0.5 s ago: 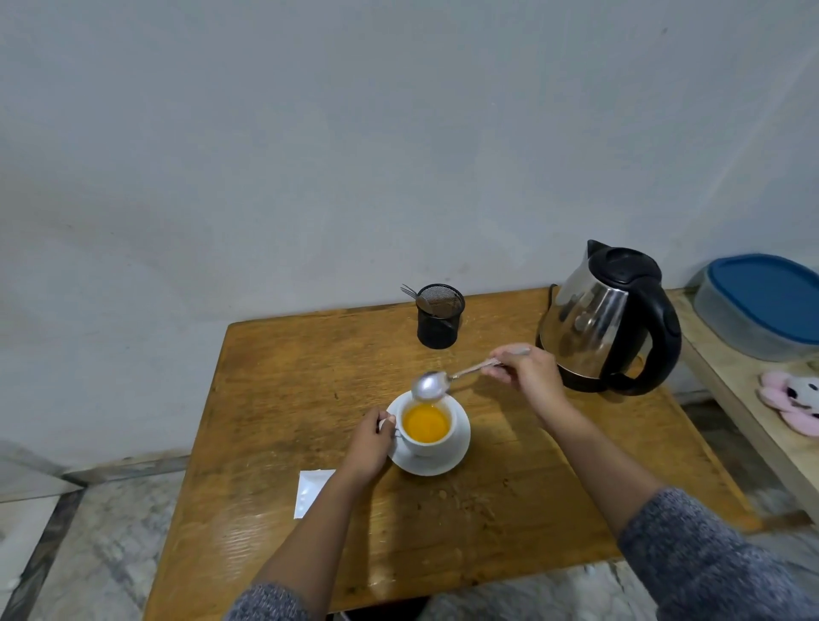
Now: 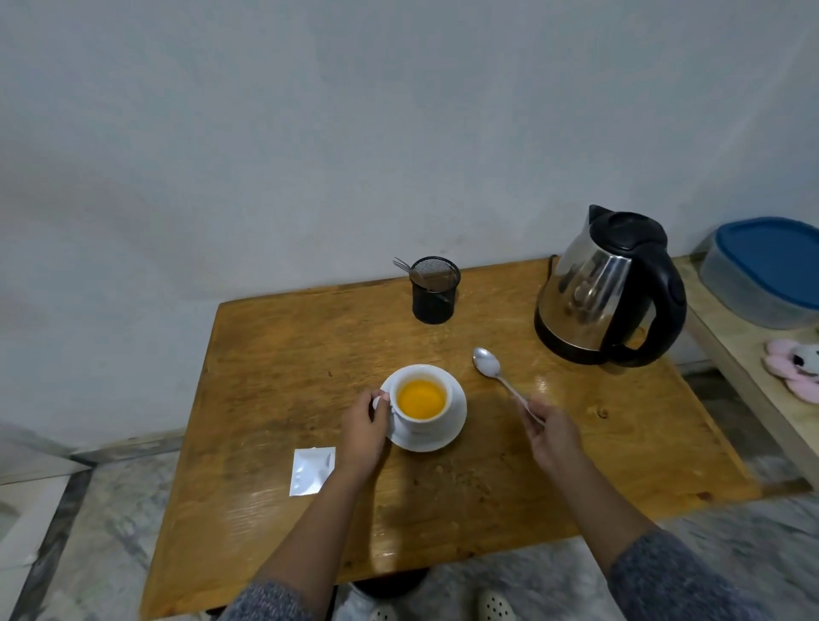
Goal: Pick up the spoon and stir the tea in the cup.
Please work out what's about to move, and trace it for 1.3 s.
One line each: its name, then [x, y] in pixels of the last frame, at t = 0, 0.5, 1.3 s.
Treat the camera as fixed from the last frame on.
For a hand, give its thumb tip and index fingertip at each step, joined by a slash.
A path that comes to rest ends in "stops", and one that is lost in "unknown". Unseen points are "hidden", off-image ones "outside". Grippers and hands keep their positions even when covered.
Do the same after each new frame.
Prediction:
metal spoon: [507, 385] [498, 395] [497, 405]
left hand: [385, 395]/[393, 398] [385, 395]/[391, 390] [377, 446]/[358, 417]
right hand: [526, 402]/[521, 394] [505, 434]/[500, 421] [525, 435]/[527, 408]

